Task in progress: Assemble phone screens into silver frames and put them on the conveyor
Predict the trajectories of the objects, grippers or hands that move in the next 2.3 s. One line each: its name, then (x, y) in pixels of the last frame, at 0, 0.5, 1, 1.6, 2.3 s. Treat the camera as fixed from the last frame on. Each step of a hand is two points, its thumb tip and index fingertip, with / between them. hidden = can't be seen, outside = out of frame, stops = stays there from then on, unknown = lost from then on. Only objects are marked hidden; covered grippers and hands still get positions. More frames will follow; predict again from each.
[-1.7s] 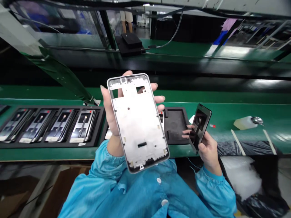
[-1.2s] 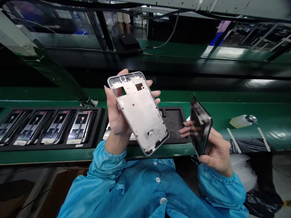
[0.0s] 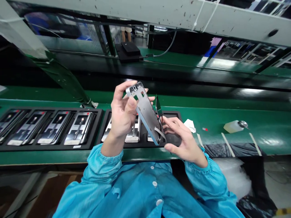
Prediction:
silver phone frame: (145, 113) (149, 123) (149, 129) (160, 140) (140, 116)
black phone screen: (160, 116) (153, 119) (150, 129) (160, 141) (140, 116)
left hand: (132, 97)/(134, 85) (146, 113)/(145, 97) (133, 104)/(151, 105) (152, 114)/(161, 115) (112, 84)/(131, 87)
right hand: (162, 148)/(160, 117) (151, 143)/(151, 112) (160, 122)/(152, 106) (160, 115)/(149, 125) (154, 131)/(157, 145)

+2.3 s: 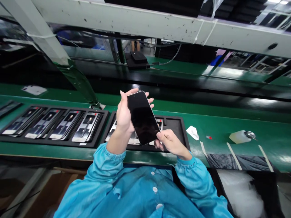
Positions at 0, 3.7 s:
left hand: (120, 88)/(137, 91) outside
right hand: (155, 133)/(158, 148) (98, 202)/(97, 197)

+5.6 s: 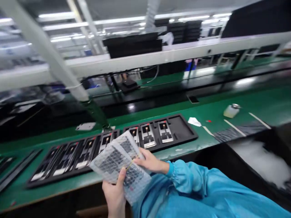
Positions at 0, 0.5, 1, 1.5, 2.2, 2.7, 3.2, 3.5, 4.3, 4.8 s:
stack of phone screens: (131, 156) (214, 129) (188, 121) (170, 116) (175, 108) (177, 115) (178, 110) (178, 107) (178, 117) (175, 119)
stack of phone screens: (114, 170) (188, 118) (191, 119) stops
bunch of bubble wrap sleeves: (131, 156) (202, 133) (178, 126) (163, 121) (172, 113) (175, 120) (176, 115) (176, 113) (213, 113) (177, 130)
bunch of bubble wrap sleeves: (114, 170) (188, 118) (191, 119) stops
left hand: (128, 167)/(120, 158) (188, 112)/(185, 112) (183, 106)/(182, 111) (167, 108)/(163, 110) (177, 107)/(170, 107) (178, 115)/(174, 113) (177, 111)/(173, 105) (177, 109)/(174, 103) (185, 120)/(174, 111) unknown
right hand: (132, 163)/(129, 155) (215, 129)/(211, 128) (190, 122)/(195, 109) (175, 132)/(177, 136) (241, 136)/(250, 146) (196, 113)/(198, 106) (179, 110)/(175, 104) (181, 107)/(176, 101) (214, 89)/(204, 91) (182, 106)/(176, 108)

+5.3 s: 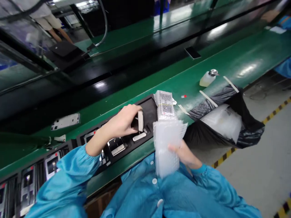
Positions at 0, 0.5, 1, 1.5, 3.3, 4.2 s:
stack of phone screens: (165, 106) (165, 106) (165, 106) (163, 107) (157, 109) (152, 103)
bunch of bubble wrap sleeves: (167, 145) (198, 125) (209, 124) (219, 123) stops
bunch of bubble wrap sleeves: (165, 106) (165, 106) (165, 106) (163, 107) (156, 108) (152, 101)
left hand: (140, 128)/(143, 113) (137, 127)/(144, 130) (130, 124)/(142, 116) (164, 101)/(158, 98) (159, 115)/(152, 104) (154, 111)/(148, 94)
right hand: (165, 149)/(164, 140) (196, 124)/(194, 126) unknown

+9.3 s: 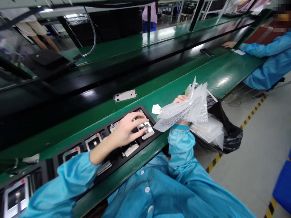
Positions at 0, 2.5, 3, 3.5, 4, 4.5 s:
bunch of bubble wrap sleeves: (186, 109) (210, 127) (208, 129) stops
single bubble wrap sleeve: hidden (139, 119) (148, 132) (224, 127) (211, 129) (209, 127)
phone screen with flex cable: hidden (138, 119) (146, 131) (138, 120) (143, 124) (130, 126)
left hand: (145, 128)/(150, 121) (127, 118)/(127, 116) (131, 120)/(128, 114) (135, 105)/(129, 111) (141, 110)/(138, 112) (122, 118)/(125, 117)
right hand: (199, 97)/(195, 95) (209, 116)/(217, 117) (166, 126)/(165, 133) (229, 132)/(232, 137) (209, 128)/(214, 126) (128, 123)/(133, 111)

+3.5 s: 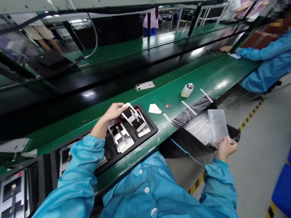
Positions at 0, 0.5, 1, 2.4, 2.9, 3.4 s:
single bubble wrap sleeve: (219, 127) (206, 128) (203, 127) stops
phone screen with flex cable: (134, 119) (140, 123) (125, 123) (132, 124) (133, 124) (162, 101)
left hand: (132, 104)/(126, 110) (138, 110)/(135, 111) (117, 114)/(121, 115) (129, 116)/(125, 130) (131, 116)/(124, 130) (161, 88)/(160, 100)
right hand: (224, 132)/(227, 137) (204, 128)/(209, 126) (124, 120)/(128, 109) (168, 105)/(170, 108) (167, 105)/(171, 106) (163, 101)/(156, 103)

